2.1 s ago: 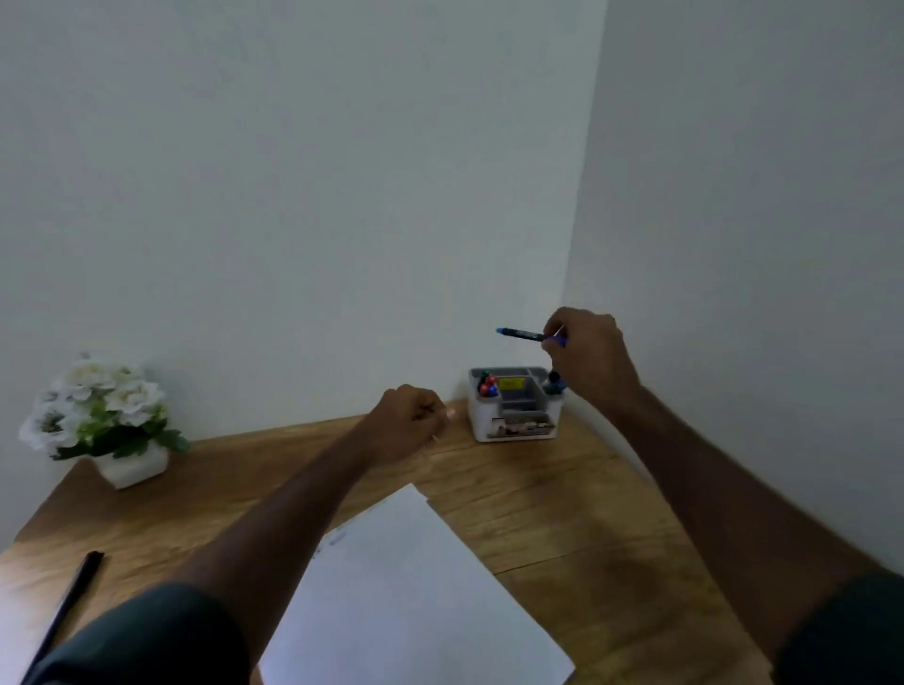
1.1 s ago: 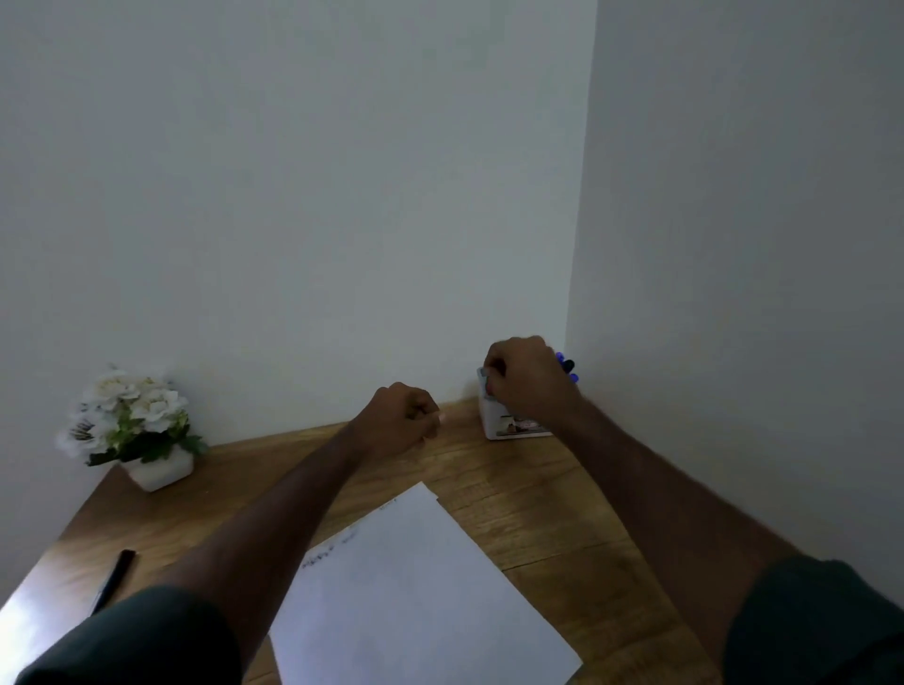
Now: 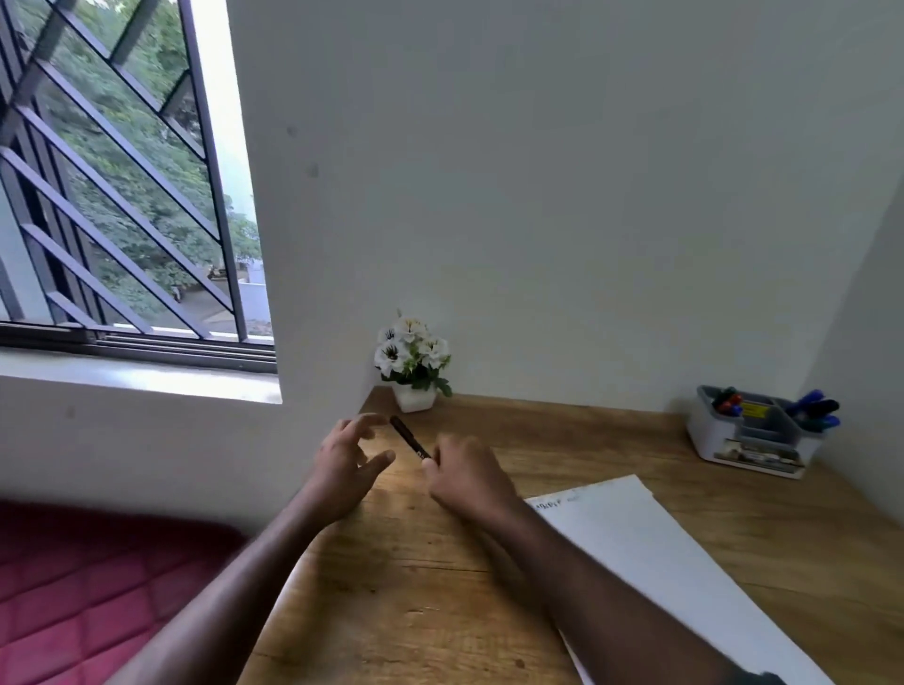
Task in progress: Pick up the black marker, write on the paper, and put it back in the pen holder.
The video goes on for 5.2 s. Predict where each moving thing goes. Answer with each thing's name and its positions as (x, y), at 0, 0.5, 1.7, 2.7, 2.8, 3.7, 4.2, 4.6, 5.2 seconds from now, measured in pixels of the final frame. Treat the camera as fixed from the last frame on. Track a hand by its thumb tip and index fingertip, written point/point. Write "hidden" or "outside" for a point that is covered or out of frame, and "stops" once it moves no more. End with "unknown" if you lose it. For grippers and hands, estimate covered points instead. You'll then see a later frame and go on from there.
black marker with green end: (421, 451) (558, 451) (668, 453) (639, 480) stops
black marker cap: (401, 428) (514, 462) (541, 476) (532, 471) (533, 471) (532, 470) (532, 471) (532, 471) (539, 486)
left hand: (390, 456)/(391, 428) (531, 469)/(543, 478) (554, 483)/(564, 484) (565, 501)/(534, 483) (566, 501)/(534, 482) (566, 500)/(534, 483) (565, 500)/(534, 483) (565, 500)/(534, 484) (564, 498)/(545, 469)
right hand: (422, 457)/(429, 456) (565, 433)/(564, 451) (646, 446)/(674, 465) (602, 490)/(617, 497) stops

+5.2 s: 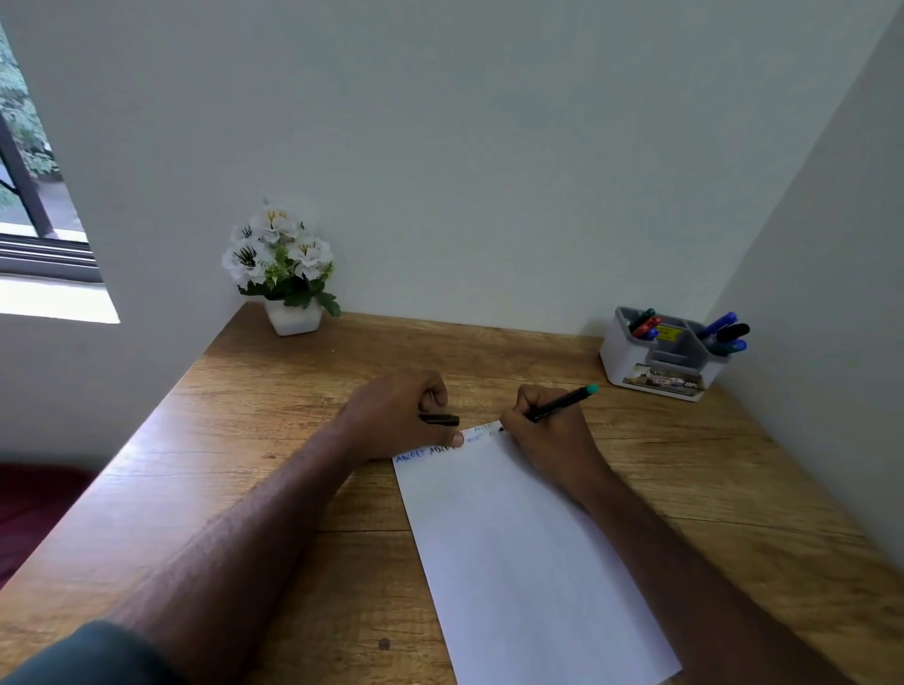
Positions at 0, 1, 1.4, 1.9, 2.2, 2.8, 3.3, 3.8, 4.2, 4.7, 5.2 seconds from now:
black marker with green end: (548, 408) (555, 406) (555, 405) (554, 404) (558, 402) (588, 396) (558, 403) (531, 409) (528, 402) (605, 337) (771, 292)
black marker cap: (439, 419) (437, 418) (438, 418) (437, 418) (437, 419) (440, 402) (467, 399) (480, 410) (481, 403) (560, 367) hidden
left hand: (463, 435)/(444, 402) (461, 438)/(445, 417) (463, 438)/(446, 417) (463, 438)/(446, 416) (463, 439)/(446, 417) (443, 409)/(441, 404) (462, 402)/(474, 399) (474, 412)/(484, 409) (474, 408)/(481, 403) (534, 341)/(528, 353) (629, 341)/(625, 345)
right hand: (509, 417)/(526, 430) (514, 411)/(534, 426) (515, 415)/(534, 427) (517, 414)/(535, 425) (517, 412)/(536, 424) (557, 382)/(550, 386) (530, 399)/(539, 406) (502, 408)/(506, 415) (494, 401)/(500, 404) (573, 352)/(561, 345) (776, 281)/(775, 287)

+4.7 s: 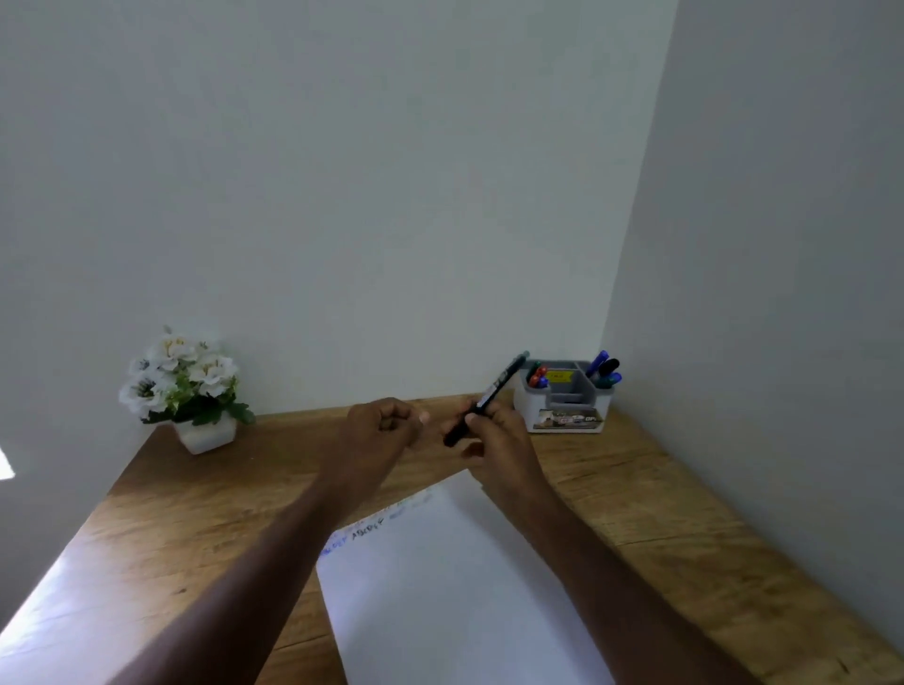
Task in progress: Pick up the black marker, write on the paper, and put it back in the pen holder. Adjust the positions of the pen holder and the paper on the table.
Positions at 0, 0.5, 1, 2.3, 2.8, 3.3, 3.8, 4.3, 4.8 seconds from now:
black marker with green end: (486, 400) (615, 334) (591, 359) (591, 347) stops
black marker cap: (456, 434) hidden hidden (596, 339) stops
white sheet of paper: (455, 600) (455, 600) (455, 600) (455, 600) (455, 600) (455, 600) (455, 600) (443, 572) (433, 528)
left hand: (426, 416)/(425, 427) (521, 394)/(518, 398) (519, 393)/(516, 396) (435, 470)/(434, 482) (537, 414)/(542, 403) (542, 406)/(540, 390) (459, 470)/(462, 476) (404, 552)/(395, 498) (394, 457)/(389, 432)
right hand: (466, 417)/(453, 413) (621, 322)/(623, 326) (584, 350)/(593, 353) (536, 461)/(531, 462) (606, 403)/(601, 388) (603, 387)/(593, 375) (547, 470)/(532, 460) (497, 504)/(482, 478) (493, 437)/(488, 436)

